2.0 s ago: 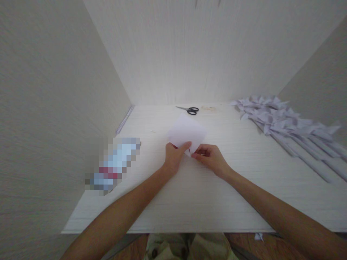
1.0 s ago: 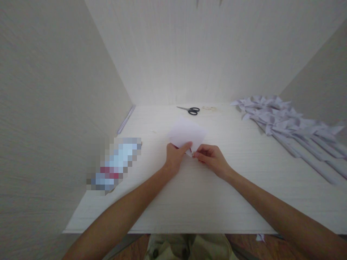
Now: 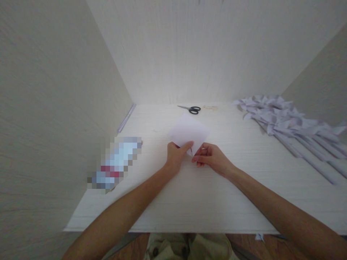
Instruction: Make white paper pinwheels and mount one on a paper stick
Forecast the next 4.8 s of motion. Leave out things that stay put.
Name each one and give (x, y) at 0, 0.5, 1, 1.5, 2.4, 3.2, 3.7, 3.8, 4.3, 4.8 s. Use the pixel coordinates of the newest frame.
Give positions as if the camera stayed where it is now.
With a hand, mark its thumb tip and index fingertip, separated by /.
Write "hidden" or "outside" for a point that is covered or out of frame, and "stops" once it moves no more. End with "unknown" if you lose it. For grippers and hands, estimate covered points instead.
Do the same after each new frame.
right hand: (193, 158)/(197, 155) (193, 155)/(198, 156) (195, 155)/(198, 150) (194, 156)/(196, 156) (196, 150)/(195, 155) (196, 153)/(196, 157) (193, 154)/(196, 157) stops

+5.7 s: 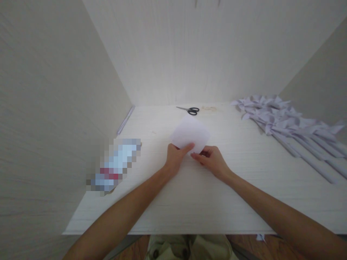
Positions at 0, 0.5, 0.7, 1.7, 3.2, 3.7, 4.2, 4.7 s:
left hand: (193, 143)/(191, 140) (192, 142)/(191, 144) (198, 148)/(194, 142) (192, 142)/(187, 135) (193, 143)/(189, 137) (191, 142)/(186, 137) (186, 138)/(183, 136) (190, 141)/(187, 137)
right hand: (192, 155)/(193, 157) (208, 139)/(211, 141) (207, 138)/(211, 143) (193, 157)/(195, 160) (192, 152)/(198, 156) (201, 143)/(204, 148) (202, 151)/(208, 149) (197, 156)/(191, 153)

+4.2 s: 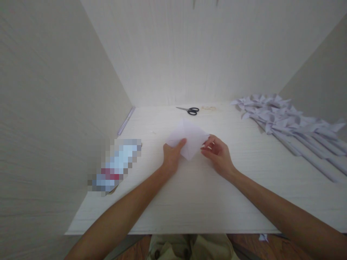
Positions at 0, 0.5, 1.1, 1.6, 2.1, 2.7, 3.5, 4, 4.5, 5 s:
left hand: (185, 138)/(182, 136) (189, 141)/(186, 137) (188, 141)/(186, 137) (187, 139)/(184, 135) (184, 137)/(184, 135) (190, 140)/(190, 140) (194, 142)/(193, 142) stops
right hand: (202, 151)/(207, 148) (197, 156)/(191, 153) (196, 156)/(191, 153) (195, 157)/(189, 153) (193, 153)/(191, 152) (197, 145)/(197, 146) stops

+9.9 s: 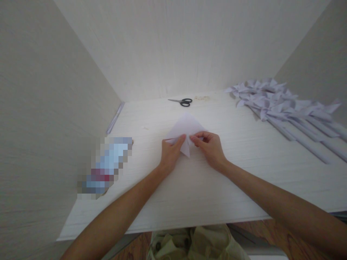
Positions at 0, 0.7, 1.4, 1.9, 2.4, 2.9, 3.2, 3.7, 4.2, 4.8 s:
white paper pinwheel sheet: (187, 132) (186, 133) (189, 134) (189, 134) (192, 152) (195, 161) (196, 156) (186, 142) stops
left hand: (185, 134)/(185, 134) (187, 136)/(184, 135) (188, 137)/(187, 135) (188, 138)/(186, 136) (190, 147)/(189, 147) (195, 161)/(192, 160) (194, 157)/(192, 155) (187, 141)/(186, 138) (188, 142)/(187, 141) (188, 141)/(187, 141)
right hand: (190, 136)/(191, 139) (191, 136)/(191, 140) (191, 138)/(191, 133) (191, 136)/(191, 135) (196, 152)/(194, 150) (197, 159)/(195, 159) (195, 152)/(192, 149) (199, 148)/(197, 145) (192, 140)/(192, 144) (190, 137)/(193, 143)

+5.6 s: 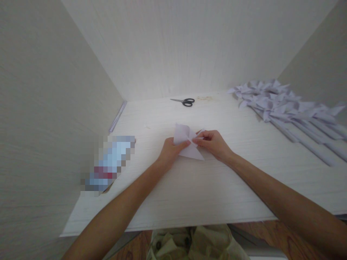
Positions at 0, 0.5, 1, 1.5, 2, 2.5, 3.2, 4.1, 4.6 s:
white paper pinwheel sheet: (188, 141) (188, 141) (188, 141) (188, 142) (189, 142) (189, 142) (189, 142) (191, 140) (196, 141)
right hand: (193, 140)/(195, 143) (192, 140)/(195, 144) (193, 141)/(196, 145) (193, 141)/(196, 145) (193, 142)/(196, 145) (193, 141)/(197, 145) (193, 142)/(197, 145) (194, 140)/(205, 126) (198, 139)/(206, 122)

